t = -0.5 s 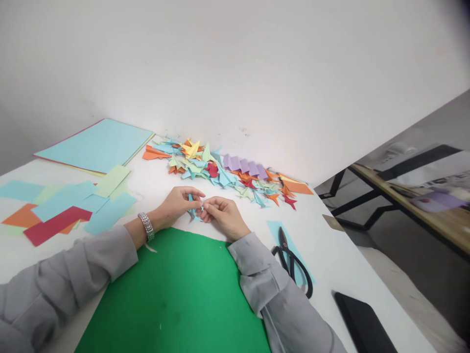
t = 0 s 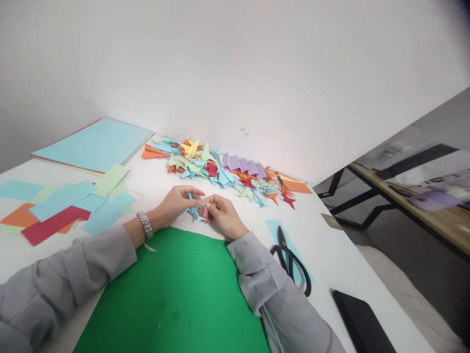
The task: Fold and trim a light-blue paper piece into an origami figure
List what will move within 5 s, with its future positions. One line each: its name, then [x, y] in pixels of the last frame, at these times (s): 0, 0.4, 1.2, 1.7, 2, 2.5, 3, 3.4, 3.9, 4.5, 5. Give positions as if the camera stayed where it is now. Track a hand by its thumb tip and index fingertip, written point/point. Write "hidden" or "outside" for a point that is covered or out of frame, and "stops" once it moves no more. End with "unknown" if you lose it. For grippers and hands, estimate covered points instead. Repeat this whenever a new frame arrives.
right hand: [202, 201]/[204, 207] [202, 201]/[203, 207] [203, 203]/[203, 207] [204, 202]/[204, 207] [203, 201]/[202, 205] [205, 200]/[204, 206] [211, 194]/[209, 203] [213, 191]/[213, 199] [205, 198]/[207, 204] [213, 191]/[209, 200] [211, 193]/[212, 204]

